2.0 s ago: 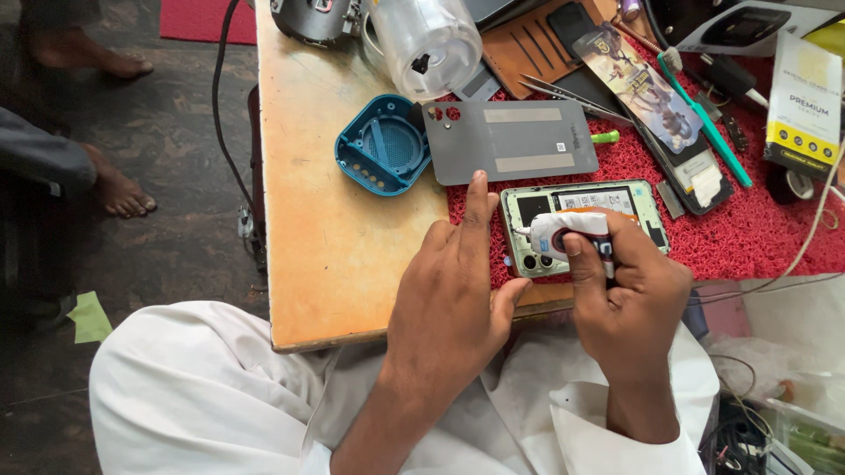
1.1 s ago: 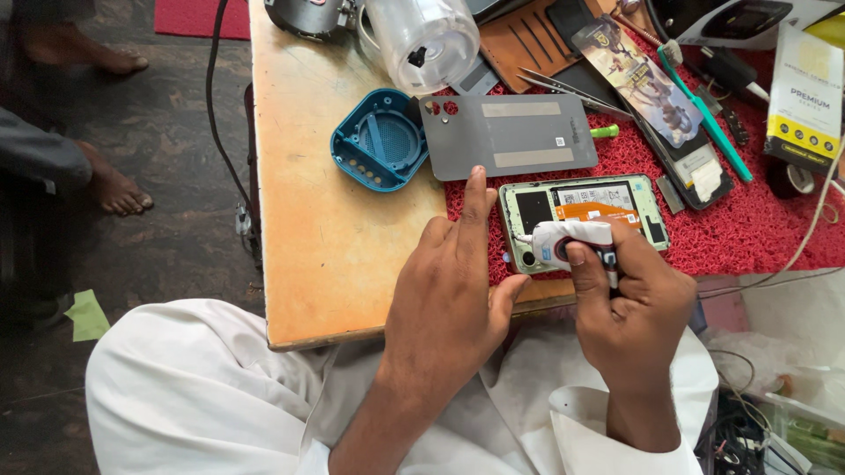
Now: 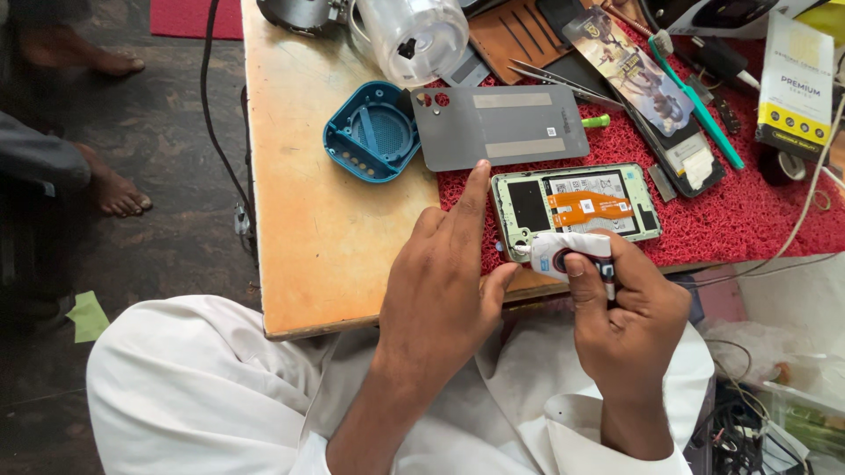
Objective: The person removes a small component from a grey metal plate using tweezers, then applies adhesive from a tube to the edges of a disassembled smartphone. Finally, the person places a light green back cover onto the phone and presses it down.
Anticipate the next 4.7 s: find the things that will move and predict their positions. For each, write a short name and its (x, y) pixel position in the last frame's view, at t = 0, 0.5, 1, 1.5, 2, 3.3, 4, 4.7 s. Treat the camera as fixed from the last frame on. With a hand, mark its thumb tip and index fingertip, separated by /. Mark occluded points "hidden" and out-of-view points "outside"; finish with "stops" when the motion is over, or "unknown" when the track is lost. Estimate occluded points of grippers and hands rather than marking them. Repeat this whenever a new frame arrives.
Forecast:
white adhesive tube: (570, 253) (575, 260) (580, 263) (581, 256) (591, 256) (593, 258) (574, 259) (576, 252)
left hand: (513, 281)/(476, 162) (513, 283)/(477, 160) (513, 282)/(474, 162) (510, 282)/(476, 163) (513, 281)/(476, 161) (514, 291)/(497, 185) (519, 291)/(493, 168) (518, 288)/(490, 166)
right hand: (573, 255)/(577, 237) (578, 261)/(579, 241) (582, 266)/(585, 245) (592, 257)/(581, 251) (602, 256)/(591, 249) (587, 227)/(599, 248) (616, 194)/(588, 252) (619, 183)/(590, 251)

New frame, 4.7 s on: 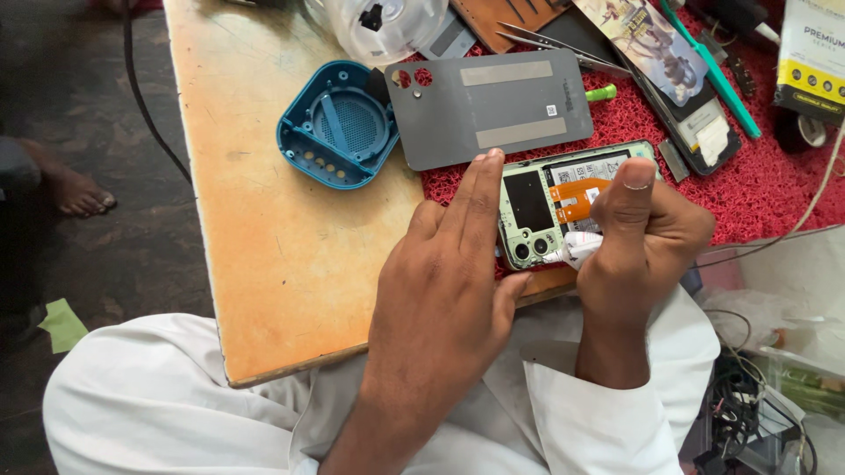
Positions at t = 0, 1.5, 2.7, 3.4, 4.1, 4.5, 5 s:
white adhesive tube: (588, 247) (605, 238) (642, 228) (663, 221) (680, 212) (688, 210) (717, 208)
left hand: (521, 289)/(487, 151) (521, 280)/(485, 149) (516, 274)/(481, 145) (514, 272)/(480, 148) (508, 275)/(478, 148) (504, 276)/(473, 149) (501, 278)/(471, 148)
right hand: (642, 167)/(602, 241) (649, 156)/(615, 228) (699, 151)/(658, 223) (723, 146)/(683, 220) (743, 139)/(698, 209) (754, 138)/(706, 208) (804, 132)/(738, 201)

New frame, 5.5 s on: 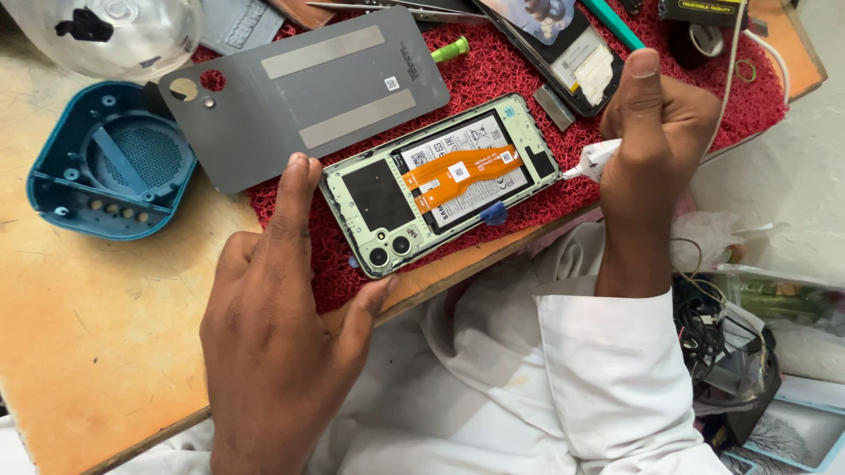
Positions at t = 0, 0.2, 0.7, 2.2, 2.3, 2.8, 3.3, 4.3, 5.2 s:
white adhesive tube: (599, 158) (596, 159) (601, 150) (580, 138) (576, 131) (552, 93) (539, 82) (507, 79) (443, 101)
left hand: (386, 291)/(289, 158) (385, 291)/(287, 156) (383, 291)/(284, 153) (378, 295)/(284, 158) (377, 295)/(283, 159) (379, 300)/(284, 161) (375, 303)/(282, 162) (377, 302)/(275, 160) (371, 297)/(251, 167)
right hand: (648, 60)/(621, 150) (642, 61)/(616, 150) (650, 50)/(621, 141) (600, 33)/(612, 120) (595, 27)/(605, 111) outside/(585, 72) outside/(558, 44) outside/(528, 36) outside/(464, 58)

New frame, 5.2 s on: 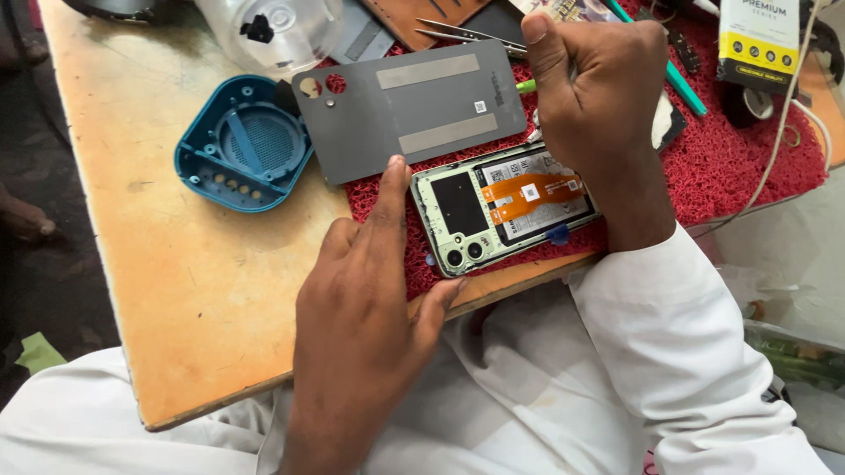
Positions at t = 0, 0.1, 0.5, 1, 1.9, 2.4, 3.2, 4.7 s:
white adhesive tube: (536, 124) (529, 128) (503, 136) (469, 142) (415, 164) (417, 169) hidden (470, 178)
left hand: (455, 288)/(385, 158) (455, 287)/(381, 157) (456, 289)/(369, 160) (456, 295)/(359, 161) (453, 290)/(338, 161) (452, 291)/(335, 159) (451, 289)/(337, 157) (459, 289)/(349, 159)
right hand: (529, 15)/(558, 89) (519, 19)/(547, 92) (483, 25)/(517, 100) (430, 29)/(488, 111) (350, 51)/(419, 117) (360, 72)/(421, 130) (373, 89)/(437, 149) (454, 80)/(490, 148)

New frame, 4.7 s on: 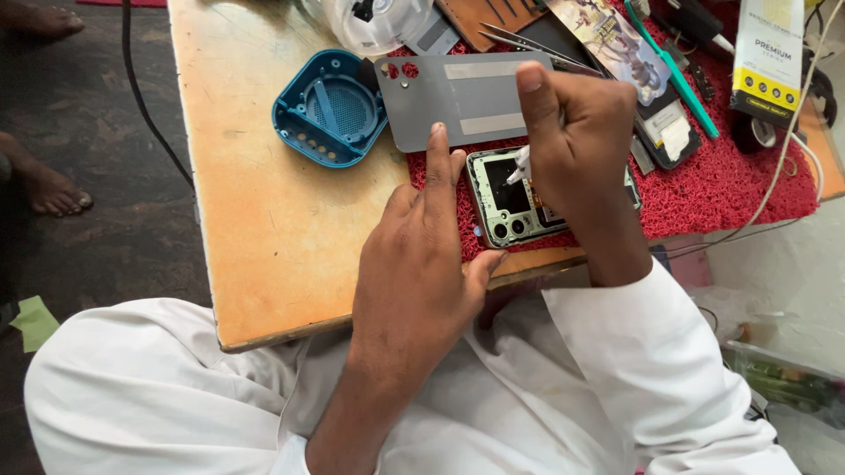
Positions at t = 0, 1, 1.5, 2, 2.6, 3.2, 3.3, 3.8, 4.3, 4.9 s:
white adhesive tube: (523, 164) (678, 163) (619, 14) stops
light green phone back cover with grey inside: (467, 100) (467, 100) (467, 100) (467, 100) (483, 111) (474, 104) (473, 106) (573, 119) (583, 383) (747, 252)
left hand: (506, 260)/(432, 128) (486, 267)/(426, 122) (515, 399)/(486, 291) (527, 367)/(509, 295) (444, 176)/(463, 36) (446, 138)/outside (443, 137)/outside (615, 212)/(696, 192) (566, 471)/outside (605, 246)/(698, 118)
right hand: (531, 69)/(544, 138) (770, 71)/(723, 138) (723, 80)/(712, 89) (666, 157)/(661, 141) (741, 88)/(770, 37) (754, 171)/(754, 129) (778, 213)/(775, 166) outside (659, 469)/(650, 362) (740, 310)/(841, 283)

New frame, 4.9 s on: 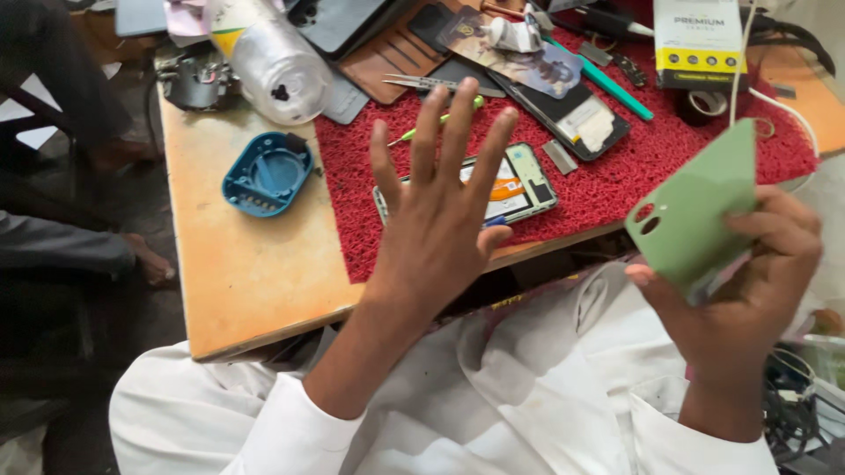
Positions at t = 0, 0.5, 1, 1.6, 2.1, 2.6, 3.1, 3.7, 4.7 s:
light green phone back cover with grey inside: (697, 214) (680, 226) (611, 211) (511, 194) (475, 202) (459, 208) stops
left hand: (508, 238)/(506, 116) (507, 217)/(512, 136) (502, 212)/(504, 122) (484, 185)/(492, 83) (486, 165)/(515, 69) (492, 146)/(524, 68) (499, 148)/(528, 64) (502, 154)/(531, 61) (483, 157)/(528, 65)
right hand: (632, 274)/(739, 226) (636, 280)/(715, 236) (613, 260)/(646, 207) (532, 193)/(516, 142) (493, 198)/(464, 159) (475, 186)/(432, 173) (465, 185)/(426, 173) (467, 211)/(429, 174) (468, 199)/(424, 172)

